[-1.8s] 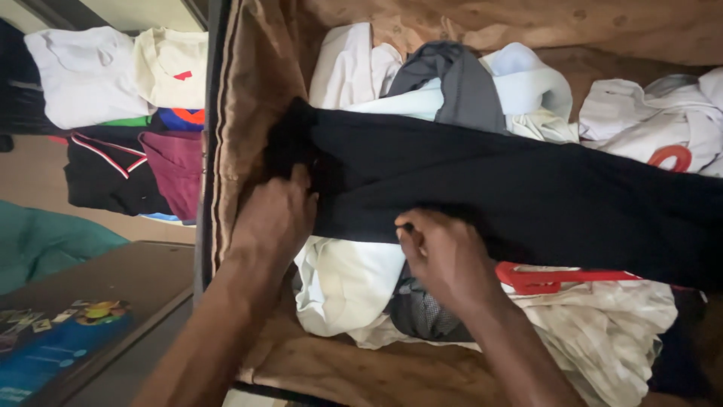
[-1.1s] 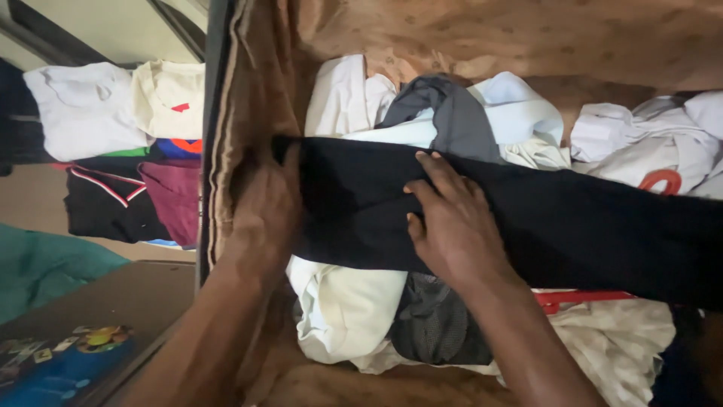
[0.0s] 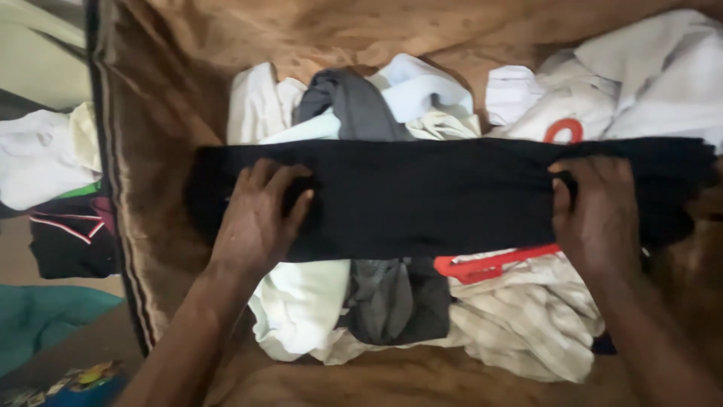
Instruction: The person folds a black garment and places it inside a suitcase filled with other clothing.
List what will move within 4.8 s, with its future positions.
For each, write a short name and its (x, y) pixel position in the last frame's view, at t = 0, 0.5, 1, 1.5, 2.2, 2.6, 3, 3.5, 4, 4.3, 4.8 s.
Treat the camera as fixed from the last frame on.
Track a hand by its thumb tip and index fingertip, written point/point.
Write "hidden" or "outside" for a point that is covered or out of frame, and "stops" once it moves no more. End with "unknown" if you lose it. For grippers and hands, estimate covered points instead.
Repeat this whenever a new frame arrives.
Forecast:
black garment: (446, 198) (444, 197) (447, 197) (441, 192) (442, 197) (429, 193) (428, 191) (403, 193) (414, 200) (411, 200) (399, 198)
left hand: (306, 196)/(305, 173) (341, 189)/(342, 160) (498, 201)/(517, 174) (569, 221)/(617, 185) (611, 209)/(602, 178) (583, 205)/(554, 182) (624, 174)/(576, 168) (556, 176)/(544, 183) (529, 174)/(516, 148) (537, 207)/(538, 175) (488, 184)/(481, 185)
right hand: (560, 182)/(558, 171) (612, 197)/(623, 163) (636, 198)/(688, 154) (622, 221)/(673, 163) (626, 193)/(646, 169) (658, 179)/(668, 163) (597, 219)/(602, 173) (594, 195)/(578, 184) (574, 196)/(577, 178) (558, 195)/(588, 180) (529, 202)/(552, 179)

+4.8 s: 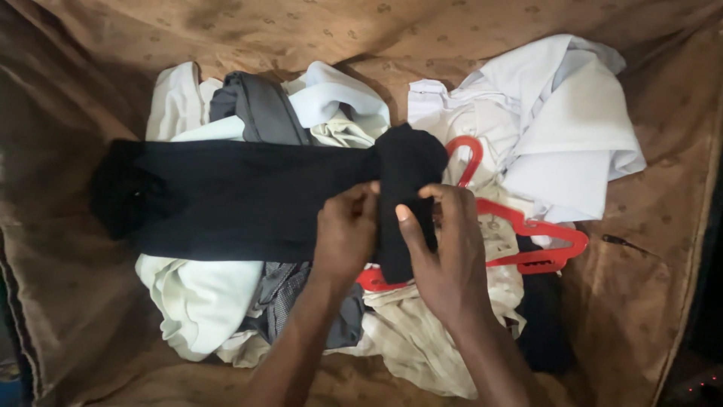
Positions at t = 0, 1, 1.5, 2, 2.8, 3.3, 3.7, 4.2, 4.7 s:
black garment: (277, 201) (264, 199) (277, 204) (356, 205) (297, 204) (284, 205) (284, 203) (298, 207) (330, 221)
left hand: (378, 192)/(382, 193) (355, 176)/(371, 198) (386, 206)/(353, 181) (351, 216)/(351, 191) (369, 213)/(341, 195) (377, 251)/(363, 184) (362, 261)/(349, 210) (335, 215)/(329, 205) (354, 238)/(343, 226)
right hand: (399, 213)/(428, 191) (378, 232)/(405, 186) (400, 234)/(412, 197) (477, 232)/(504, 197) (417, 232)/(428, 195) (358, 199)/(375, 167) (368, 159)/(389, 150) (390, 219)/(418, 197) (399, 233)/(423, 200)

